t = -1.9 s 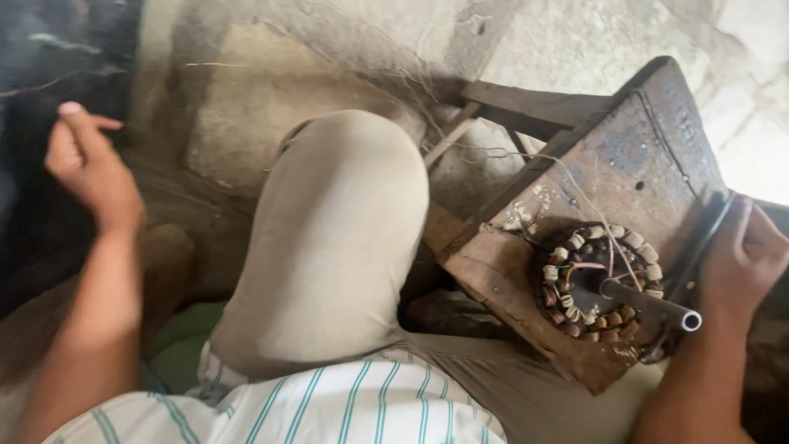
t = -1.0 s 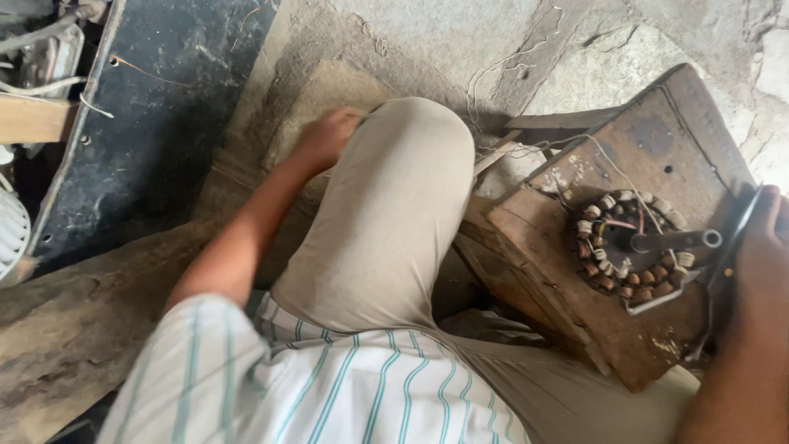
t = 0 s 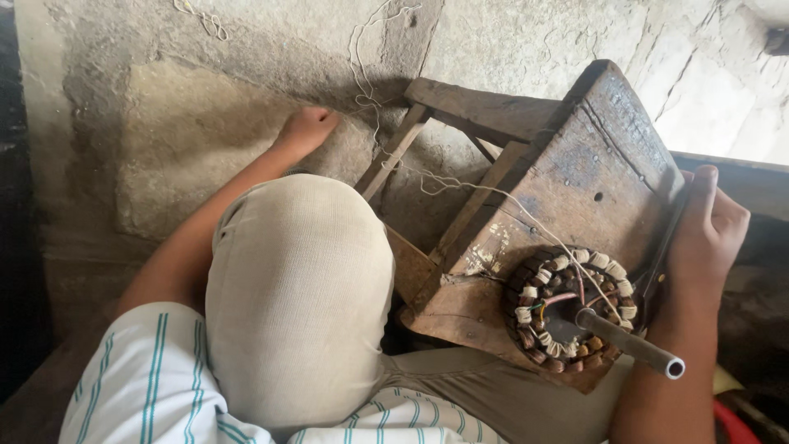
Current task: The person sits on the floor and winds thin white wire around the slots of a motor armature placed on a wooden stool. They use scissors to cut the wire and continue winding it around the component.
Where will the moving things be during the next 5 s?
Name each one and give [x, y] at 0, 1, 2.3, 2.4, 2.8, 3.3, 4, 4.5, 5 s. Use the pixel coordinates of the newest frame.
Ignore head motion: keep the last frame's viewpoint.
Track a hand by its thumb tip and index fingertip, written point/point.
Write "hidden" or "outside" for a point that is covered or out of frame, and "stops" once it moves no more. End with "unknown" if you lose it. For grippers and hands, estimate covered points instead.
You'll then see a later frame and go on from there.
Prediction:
thin copper wire: hidden outside hidden hidden [686, 273] hidden hidden hidden hidden
left hand: [349, 110]/[331, 132] outside [670, 191]/[711, 167] [669, 205]/[695, 163] [637, 206]/[684, 209] [627, 219]/[648, 211] [740, 244]/[718, 234] [714, 267]/[673, 246] [728, 252]/[677, 228]
right hand: [709, 178]/[665, 208] [671, 146]/[661, 145] [709, 248]/[669, 243] [725, 258]/[682, 252] [687, 295]/[685, 275] [722, 276]/[728, 244] [679, 259]/[703, 222] outside outside/[731, 347]

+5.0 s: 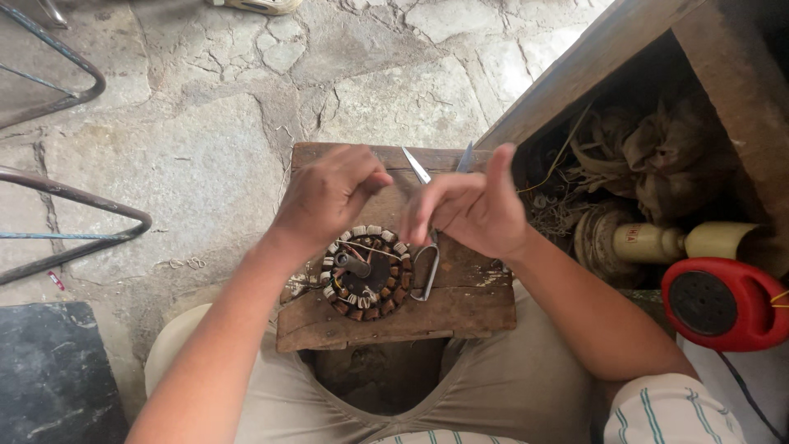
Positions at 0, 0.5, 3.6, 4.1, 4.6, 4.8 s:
thin copper wire: hidden [398, 205] hidden hidden [423, 217] [435, 148]
right hand: [512, 144]/[425, 228] [427, 190]/[391, 228] unknown

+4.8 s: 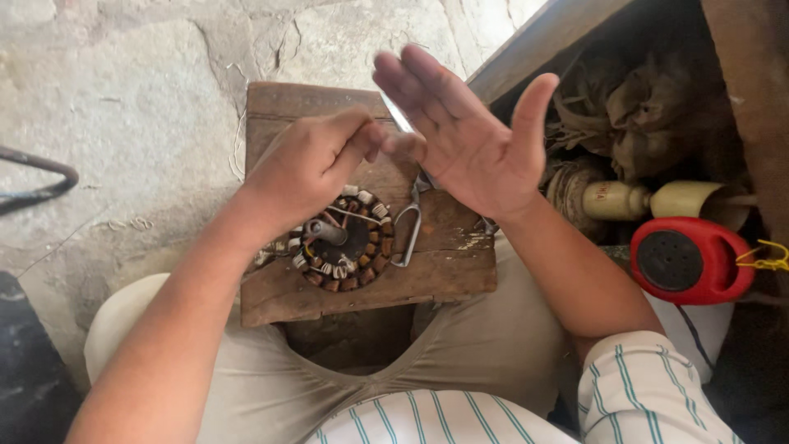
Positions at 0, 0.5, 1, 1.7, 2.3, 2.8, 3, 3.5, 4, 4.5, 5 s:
thin copper wire: [413, 95] [440, 107] [444, 114] [402, 101] [387, 118] [439, 126] [420, 81] [416, 98] [418, 96] [424, 153] [379, 129]
left hand: [381, 137]/[375, 155] [383, 142]/[368, 157] [389, 155]/[371, 166] [374, 156]/[365, 158] [380, 158]/[358, 159] [382, 140]/[357, 147] [388, 166]/[377, 161] [381, 158]/[375, 157] [380, 161]/[371, 158] [381, 152]/[349, 167] [365, 143]/[367, 166]
right hand: [551, 91]/[411, 71] [535, 59]/[422, 136] [530, 76]/[434, 138] [504, 115]/[390, 114] [478, 164]/[373, 113] [529, 65]/[415, 117] [520, 86]/[407, 73] [526, 78]/[399, 101] [519, 100]/[399, 100] [500, 92]/[420, 194] [386, 168]/[355, 111]

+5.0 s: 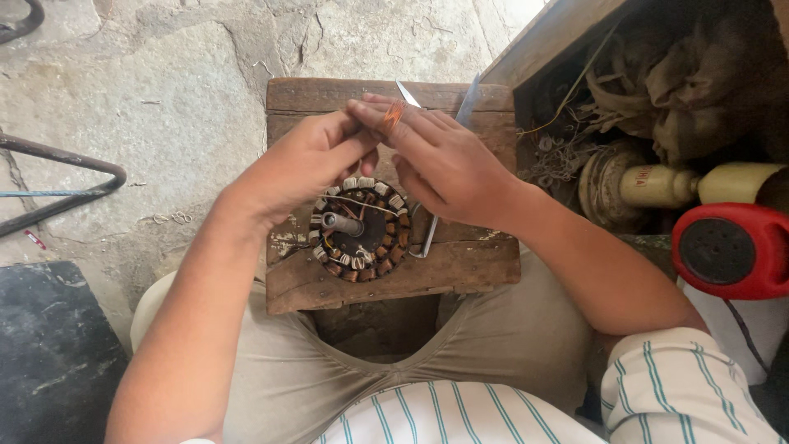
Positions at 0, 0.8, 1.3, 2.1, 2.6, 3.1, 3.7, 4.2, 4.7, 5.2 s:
thin copper wire: [392, 117] [419, 107] [402, 131] [398, 128] [396, 147] [383, 159] [381, 164] [372, 158] [385, 107] [371, 110]
left hand: [379, 133]/[382, 155] [371, 121]/[383, 108] [388, 142]/[391, 125] [361, 101]/[393, 115] [393, 135]/[398, 130] [387, 151]/[388, 139] [382, 158]/[380, 137] [350, 123]/[352, 123] [382, 146]/[383, 123] [373, 125]/[363, 122]
right hand: [399, 158]/[364, 100] [432, 102]/[423, 132] [417, 126]/[413, 164] [420, 127]/[373, 129] [401, 156]/[376, 163] [391, 165]/[369, 167] [382, 161]/[355, 167] [396, 148]/[378, 147] [410, 112]/[391, 99] [390, 130]/[390, 104]

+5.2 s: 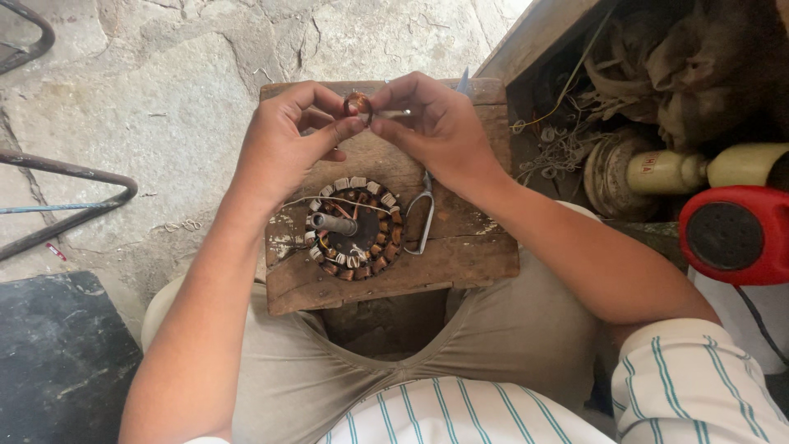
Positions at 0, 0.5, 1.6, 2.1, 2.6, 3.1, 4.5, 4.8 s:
thin copper wire: [357, 110] [364, 106] [428, 74] [568, 172] [559, 131] hidden hidden hidden
long white string: [293, 202] [293, 202] [293, 202] [293, 202] [293, 202] [293, 202] [239, 140] [381, 216]
left hand: [361, 124]/[351, 122] [370, 129]/[359, 114] [347, 130]/[341, 93] unknown
right hand: [376, 128]/[375, 103] [383, 120]/[377, 98] [455, 94]/[455, 69] [567, 181]/[576, 170] [551, 132]/[564, 118] [522, 147]/[520, 129] [411, 164]/[412, 155] [401, 219]/[403, 197]

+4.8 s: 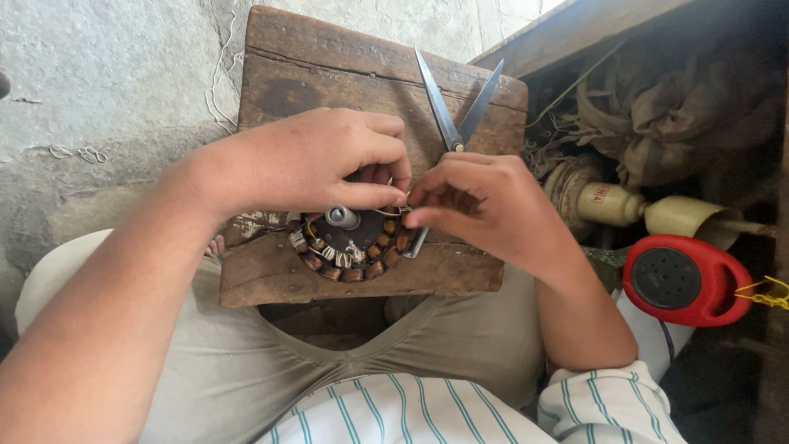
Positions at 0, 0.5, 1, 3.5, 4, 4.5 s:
long white string: [385, 211] [369, 208] [379, 210] [420, 96] [370, 87] [329, 178]
left hand: [395, 202]/[390, 190] [406, 186]/[422, 147] [415, 159]/[434, 146] outside unknown
right hand: [412, 221]/[419, 197] [408, 201]/[418, 192] [413, 182]/[425, 163] [506, 159]/[496, 191] [615, 128]/[585, 176] [453, 168]/[444, 182]

